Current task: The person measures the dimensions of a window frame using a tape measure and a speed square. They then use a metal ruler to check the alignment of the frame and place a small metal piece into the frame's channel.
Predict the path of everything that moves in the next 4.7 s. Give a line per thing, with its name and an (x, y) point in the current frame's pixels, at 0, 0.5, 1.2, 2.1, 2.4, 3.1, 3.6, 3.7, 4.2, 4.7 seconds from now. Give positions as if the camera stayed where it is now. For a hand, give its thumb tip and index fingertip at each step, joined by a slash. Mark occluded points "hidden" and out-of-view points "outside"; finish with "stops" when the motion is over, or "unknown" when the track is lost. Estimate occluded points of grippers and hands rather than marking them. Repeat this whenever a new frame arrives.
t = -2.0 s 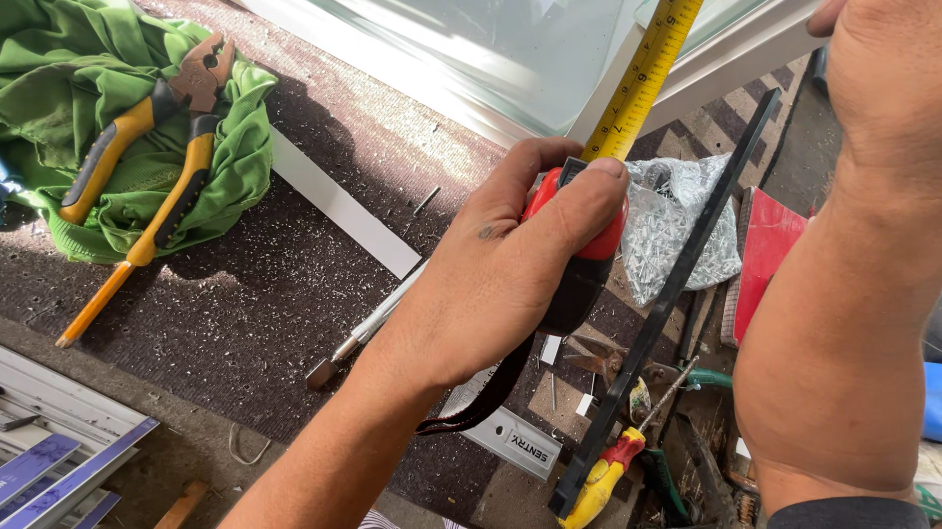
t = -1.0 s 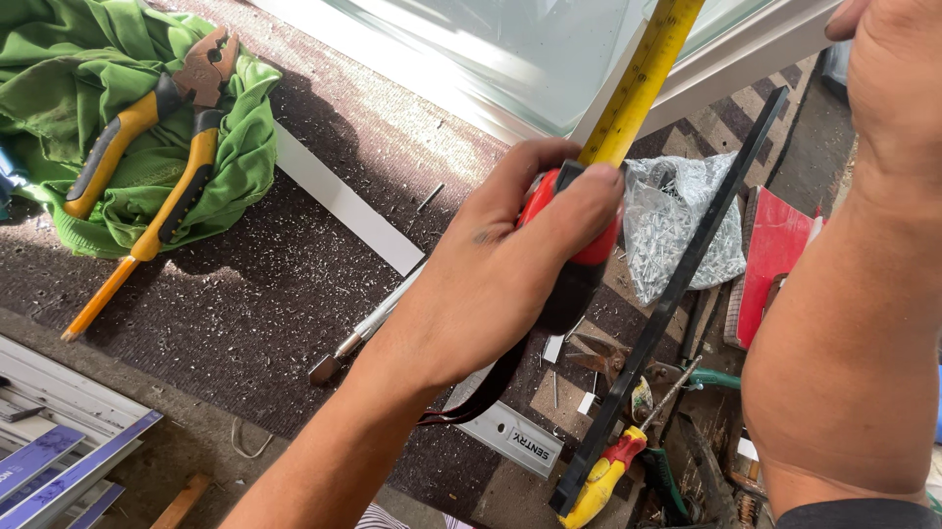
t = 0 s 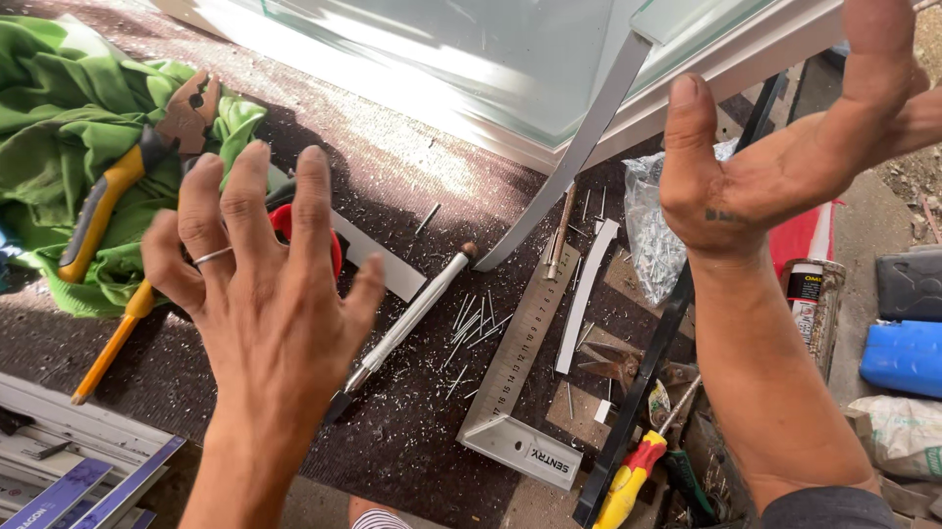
long gray flexible strip: (577, 154) (580, 157) (587, 157) (586, 161) (586, 163) (589, 164) (587, 165) (583, 164) (543, 167) (543, 167)
left hand: (375, 268)/(317, 166) (483, 276)/(491, 255) (491, 271)/(495, 253) (490, 273)/(496, 249) (489, 273)/(496, 251) (494, 274)/(499, 243) (498, 272)/(499, 242) (500, 273)/(498, 243) (531, 196)/(512, 147) (396, 510)/(393, 493)
right hand: (691, 108)/(848, 38) (666, 87)/(825, 14) (671, 48)/outside (665, 52)/outside (666, 48)/outside (685, 69)/(799, 18) (697, 54)/(850, 44) (702, 58)/(872, 54) (634, 245)/(726, 187) outside/(486, 522)

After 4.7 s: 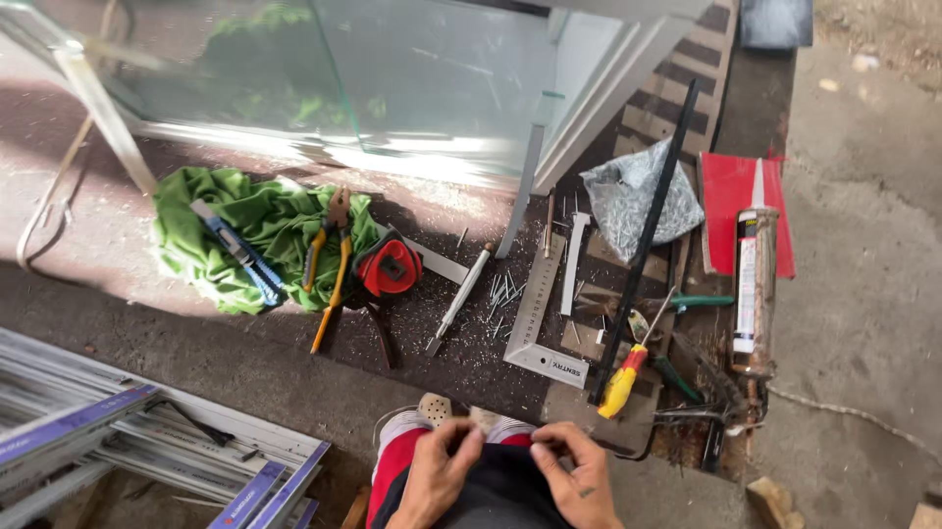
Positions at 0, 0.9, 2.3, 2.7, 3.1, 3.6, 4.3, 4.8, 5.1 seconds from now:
left hand: (475, 427)/(473, 421) (245, 404)/(241, 398) (550, 140)/(547, 130) (566, 129)/(551, 121) (571, 126)/(549, 123) (569, 128)/(545, 125) (548, 135)/(547, 117) (541, 128)/(565, 58) (537, 127)/(561, 69)
right hand: (535, 443)/(535, 433) (473, 374)/(484, 375) (596, 201)/(600, 205) (582, 158)/(595, 168) (575, 153)/(596, 167) (573, 150)/(591, 165) (583, 177)/(623, 179) (569, 145)/(646, 135) (573, 143)/(638, 135)

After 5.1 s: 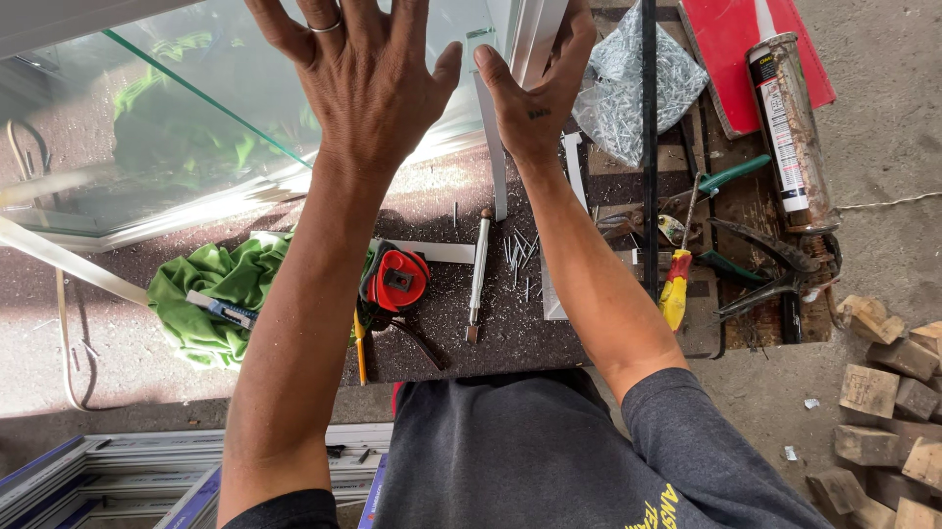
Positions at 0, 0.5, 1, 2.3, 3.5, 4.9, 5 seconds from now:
white-handled glass cutter: (478, 273) (478, 273) (478, 273) (478, 273) (459, 270) (479, 379) (478, 377)
blue utility knife: (224, 309) (224, 309) (224, 309) (224, 309) (255, 342) (241, 319) (241, 319)
left hand: (427, 57)/outside (429, 60)/outside (371, 48)/outside (200, 356)/(194, 351) (273, 374)/(241, 349) (445, 385)/(444, 369) (444, 378)/(444, 365)
right hand: (480, 54)/(556, 1) (479, 58)/(560, 2) (532, 300)/(534, 281) (441, 403)/(440, 395) (439, 299)/(460, 264) (484, 400)/(483, 385) (483, 398)/(482, 383)

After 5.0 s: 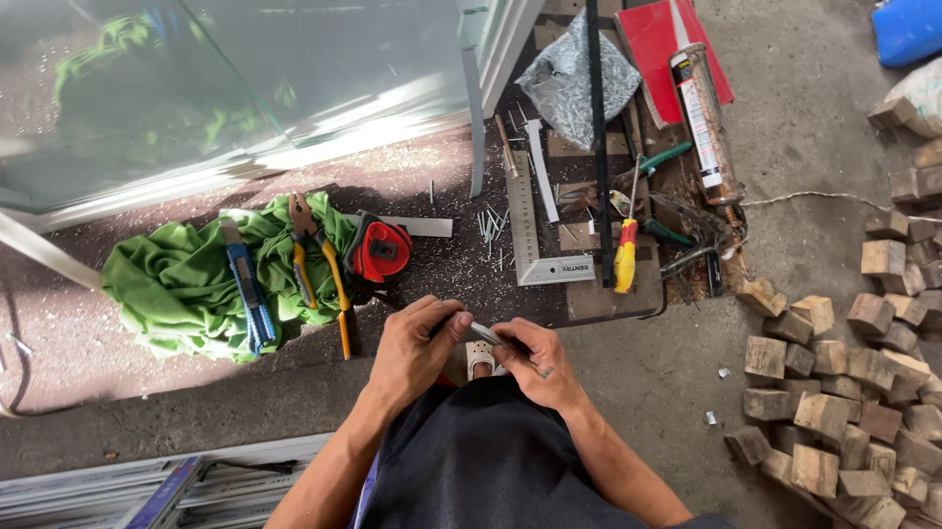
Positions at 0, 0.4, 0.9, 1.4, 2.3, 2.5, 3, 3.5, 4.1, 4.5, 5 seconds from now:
white-handled glass cutter: (484, 332) (458, 278) (454, 264) (481, 233) (512, 237) (507, 209) (513, 189) (527, 189) (514, 189) (517, 222) (517, 222)
metal try square: (525, 235) (525, 235) (525, 235) (525, 235) (525, 235) (525, 235) (525, 235) (549, 234) (551, 259) stops
short white plastic strip: (542, 170) (542, 170) (542, 170) (542, 170) (542, 170) (542, 170) (548, 150) (573, 173) (558, 184) stops
thin brown metal rod tool: (506, 145) (506, 145) (509, 125) (498, 242) (519, 238) hidden hidden hidden hidden hidden hidden
left hand: (467, 317)/(464, 309) (470, 295)/(476, 278) (463, 287)/(454, 266) (486, 258)/(473, 242) (512, 256)/(504, 238) (513, 236)/(501, 213) (518, 219)/(503, 189) (527, 218)/(517, 194) (509, 220)/(502, 204) (541, 287)/(535, 268) (553, 371)/(563, 374)
right hand: (492, 348)/(491, 334) (491, 287)/(484, 275) (518, 142)/(525, 123) (503, 273)/(513, 250) (515, 285)/(529, 251) (544, 269)/(551, 243) (545, 199)/(553, 183) (565, 222)/(582, 203) (558, 352)/(563, 339) (562, 376)/(568, 378) (605, 378)/(589, 379)

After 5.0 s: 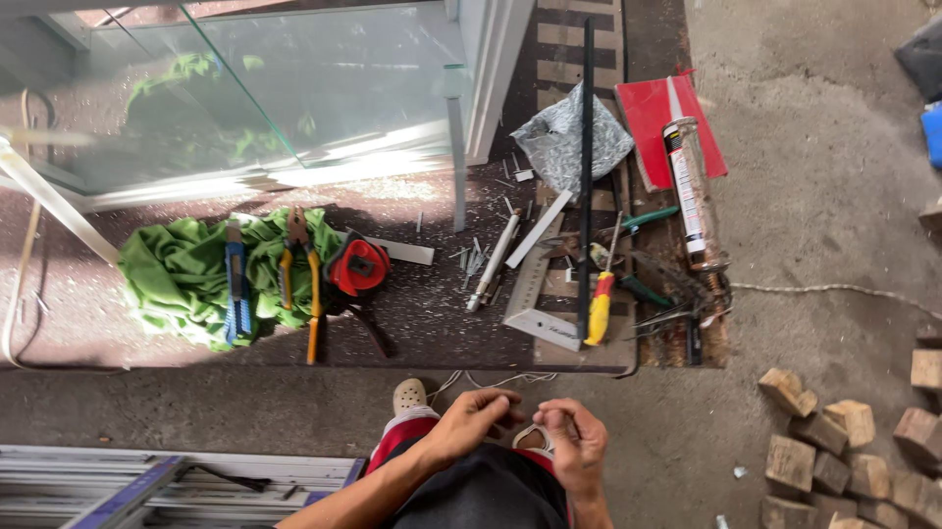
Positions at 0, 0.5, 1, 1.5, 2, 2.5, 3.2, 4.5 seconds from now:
dark gray sandpaper sheet: hidden hidden outside outside outside outside outside (754, 365)
left hand: (508, 398)/(522, 404) (839, 468)/(823, 445) (866, 345)/(847, 334) (817, 315)/(804, 311) (741, 278)/(724, 277) (736, 286)/(712, 288) (747, 260)/(731, 264) (926, 354)/(903, 354)
right hand: (556, 410)/(543, 410) (823, 408)/(853, 372) (786, 405)/(776, 404) (806, 422)/(807, 429) (851, 370)/(846, 374) (907, 135)/(899, 136) (746, 57)/(734, 61) (845, 309)/(826, 318)

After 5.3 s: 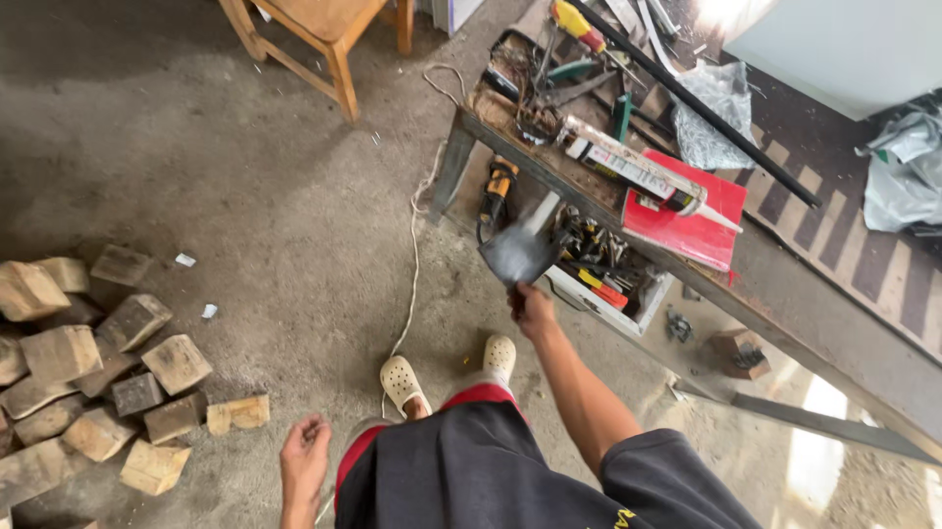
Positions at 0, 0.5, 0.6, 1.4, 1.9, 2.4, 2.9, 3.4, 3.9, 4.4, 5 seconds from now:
dark gray sandpaper sheet: (518, 254) (506, 336) (501, 321) (509, 290) (365, 299) (379, 298) (395, 326) (339, 248) (355, 195) (394, 101) (441, 144)
left hand: (330, 422)/(322, 412) (364, 410)/(353, 393) (364, 416)/(352, 398) (360, 416)/(345, 401) (364, 419)/(354, 402) (325, 438)/(324, 430) (287, 402)/(304, 403) (276, 420)/(267, 418) (258, 429)/(253, 436) (275, 363)/(276, 370) (144, 337)/(155, 340)
right hand: (519, 274)/(516, 277) (512, 305)/(509, 310) (526, 278)/(523, 279) (538, 271)/(540, 275) (436, 316)/(431, 310) (426, 300)/(425, 296) (414, 349)/(410, 350) (355, 252)/(352, 254) (366, 192)/(365, 194) (378, 84)/(385, 77) (417, 81)/(417, 75)

